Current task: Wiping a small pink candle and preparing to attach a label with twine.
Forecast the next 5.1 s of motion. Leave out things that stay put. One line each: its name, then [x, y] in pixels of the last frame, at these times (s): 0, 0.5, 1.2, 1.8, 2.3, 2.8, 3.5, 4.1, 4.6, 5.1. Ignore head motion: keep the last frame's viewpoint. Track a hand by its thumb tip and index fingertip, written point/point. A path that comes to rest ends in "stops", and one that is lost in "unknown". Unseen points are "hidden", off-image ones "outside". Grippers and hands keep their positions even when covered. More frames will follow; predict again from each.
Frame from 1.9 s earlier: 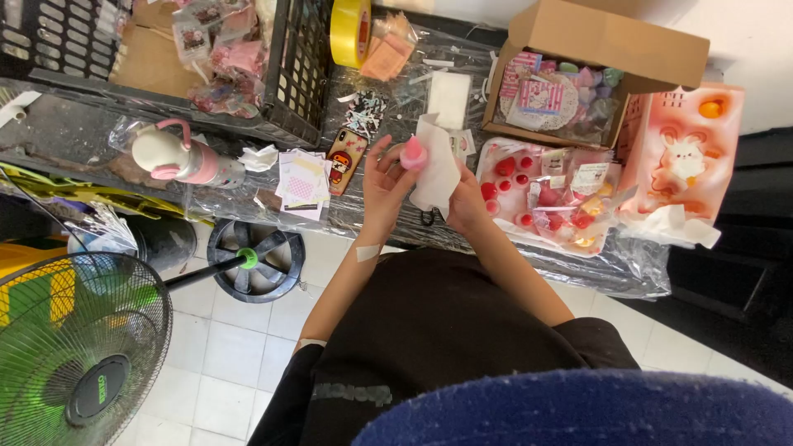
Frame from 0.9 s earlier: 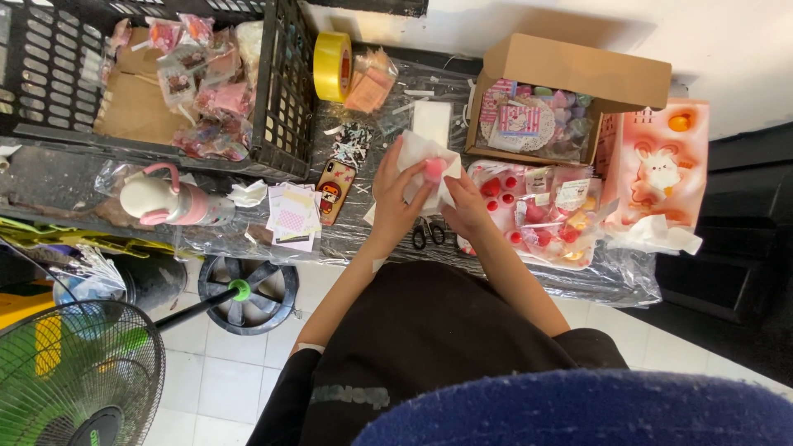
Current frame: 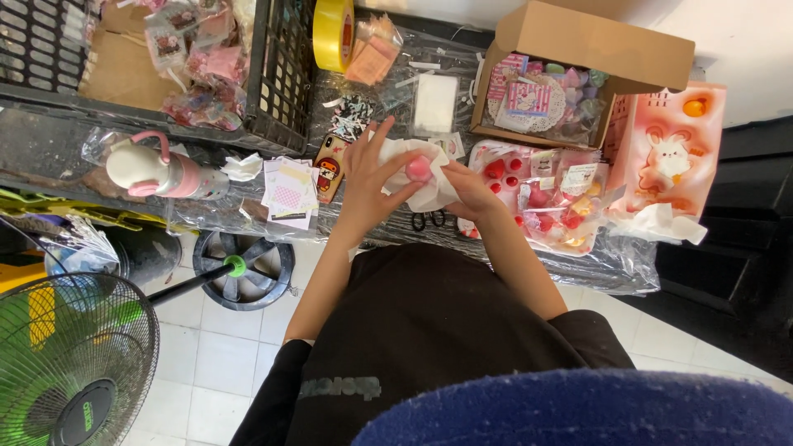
small pink candle: [419, 167] [421, 179] [420, 180] [412, 168] [401, 167] [416, 169] [428, 182] [428, 174] stops
white wiping tissue: [420, 176] [425, 187] [429, 184] [443, 161] [437, 168] [434, 174] [450, 191] [460, 158] [453, 161] [436, 163]
left hand: [422, 185]/[419, 153] [427, 194]/[419, 169] [429, 196]/[422, 167] [418, 184]/[409, 157] [407, 181]/[383, 135] [416, 187]/[409, 164] [430, 200]/[429, 188] [426, 193]/[417, 168] [425, 193]/[415, 169] [434, 193]/[419, 167]
right hand: [439, 163]/[421, 154] [433, 160]/[412, 162] [435, 179]/[424, 162] [463, 149]/[445, 145] [458, 157]/[435, 155] [432, 184]/[434, 192] [446, 180]/[438, 173] [479, 149]/[464, 144] [464, 165]/[458, 157] [435, 186]/[433, 164]

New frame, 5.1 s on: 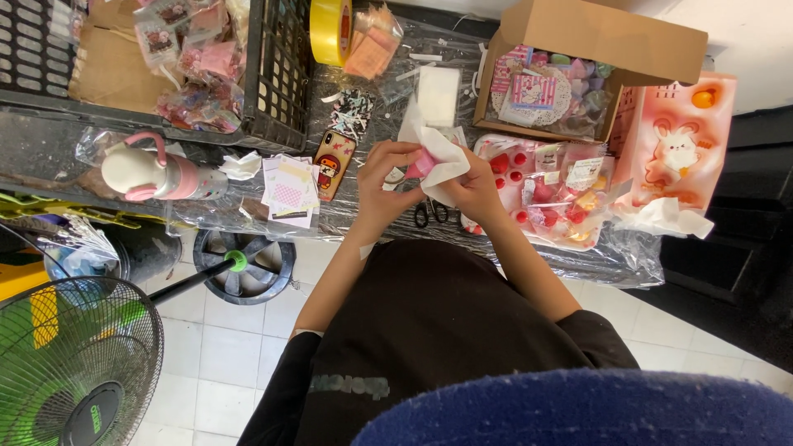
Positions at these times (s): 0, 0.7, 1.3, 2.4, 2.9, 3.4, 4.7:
small pink candle: [423, 164] [420, 165] [429, 170] [425, 168] [435, 177] stops
white wiping tissue: [435, 152] [428, 152] [436, 170] [437, 175] [444, 183] [447, 184] [467, 159]
left hand: [433, 183]/[418, 156] [430, 180]/[394, 141] [432, 185]/[393, 133] [440, 187]/[427, 143] [438, 195]/[439, 155] [446, 185]/[421, 160] [448, 191]/[430, 167]
right hand: [434, 176]/[432, 153] [433, 180]/[432, 150] [447, 167]/[440, 151] [451, 164]/[429, 161] [450, 160]/[432, 154] [445, 170]/[432, 151] [467, 151]/[463, 142]

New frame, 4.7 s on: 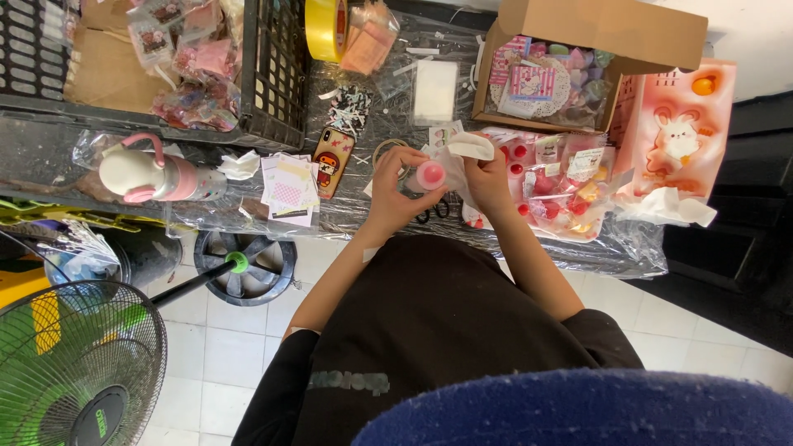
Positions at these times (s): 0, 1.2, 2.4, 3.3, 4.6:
small pink candle: [430, 175] [508, 165] [473, 202] [380, 201] [381, 176]
white wiping tissue: [463, 156] [678, 155] [602, 92] [585, 91] [585, 91]
left hand: [444, 189]/[425, 164] [514, 184]/[508, 147] [486, 214]/[466, 193] [386, 213]/[369, 192] [349, 188]/[336, 166]
right hand: [464, 147]/[460, 138] [680, 148]/[695, 139] [593, 107]/[613, 76] [378, 220]/[377, 193] [379, 188]/[383, 164]

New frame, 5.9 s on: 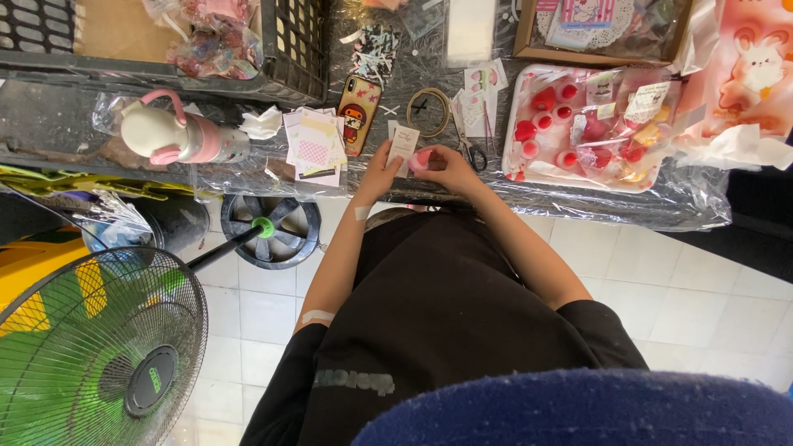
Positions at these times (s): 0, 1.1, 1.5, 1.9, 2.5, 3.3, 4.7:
small pink candle: [421, 160] [427, 151] [428, 150] [427, 149] stops
left hand: [401, 157]/[400, 141] [407, 150]/[408, 132] [409, 150]/[411, 133] [410, 149]/[413, 132] [408, 145]/[410, 130] [410, 148]/[405, 126] [422, 154]/[418, 132]
right hand: [418, 176]/[419, 155] [423, 165]/[446, 128] [426, 166]/[432, 142] [426, 166]/[433, 142] [420, 163]/[434, 138] [424, 156]/[428, 146] [428, 129]/[422, 105]

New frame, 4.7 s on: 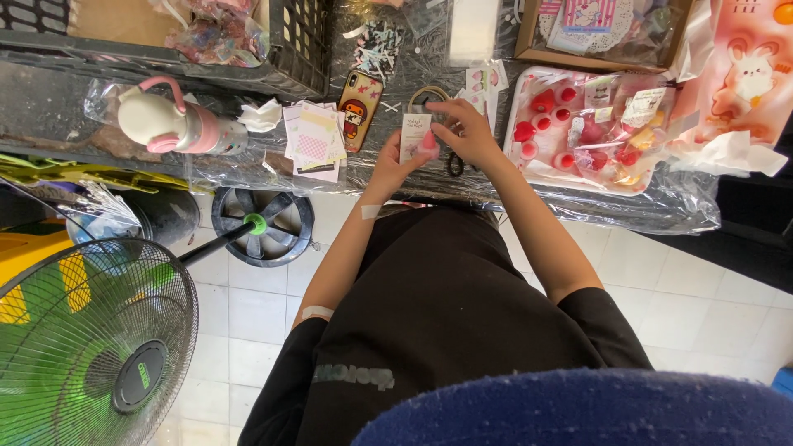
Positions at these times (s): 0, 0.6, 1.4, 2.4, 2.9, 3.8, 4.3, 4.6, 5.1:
left hand: [427, 155]/[423, 132] [428, 156]/[424, 132] [430, 159]/[426, 132] [432, 161]/[415, 120] [431, 162]/[416, 120] [432, 163]/[420, 121] [430, 161]/[415, 118] stops
right hand: [434, 129]/[428, 105] [441, 113]/[440, 104] [435, 126]/[433, 124] [439, 125]/[434, 121] [441, 125]/[433, 121] [440, 125]/[436, 112] [439, 124]/[438, 120] stops

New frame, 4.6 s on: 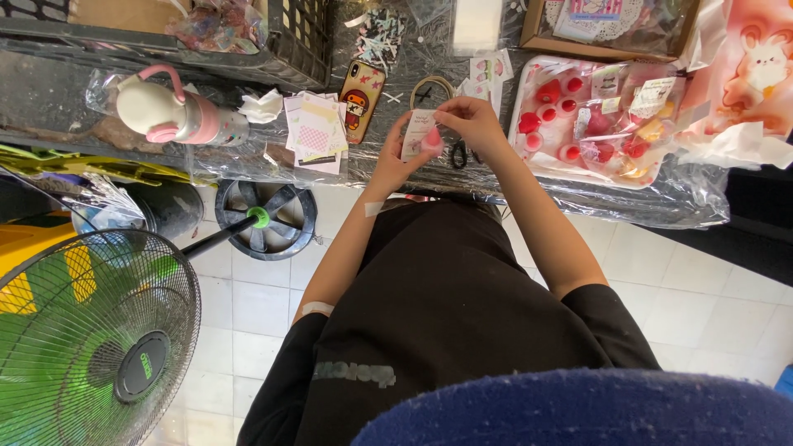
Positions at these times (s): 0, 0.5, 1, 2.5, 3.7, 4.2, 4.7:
small pink candle: [431, 140] [431, 139] [429, 135] [444, 130] [434, 152] stops
white printed label card: [418, 133] [417, 132] [415, 124] [404, 125] [407, 118] stops
left hand: [430, 154]/[414, 111] [430, 152]/[413, 109] [427, 147]/[409, 107] [400, 125]/[409, 115] [400, 120]/[407, 107] [402, 132]/[405, 118] [405, 134]/[408, 122]
right hand: [440, 116]/[439, 112] [438, 115]/[438, 112] [436, 111]/[436, 106] [438, 144]/[443, 119] [418, 137]/[423, 129] [424, 131]/[425, 127] [424, 134]/[424, 127]

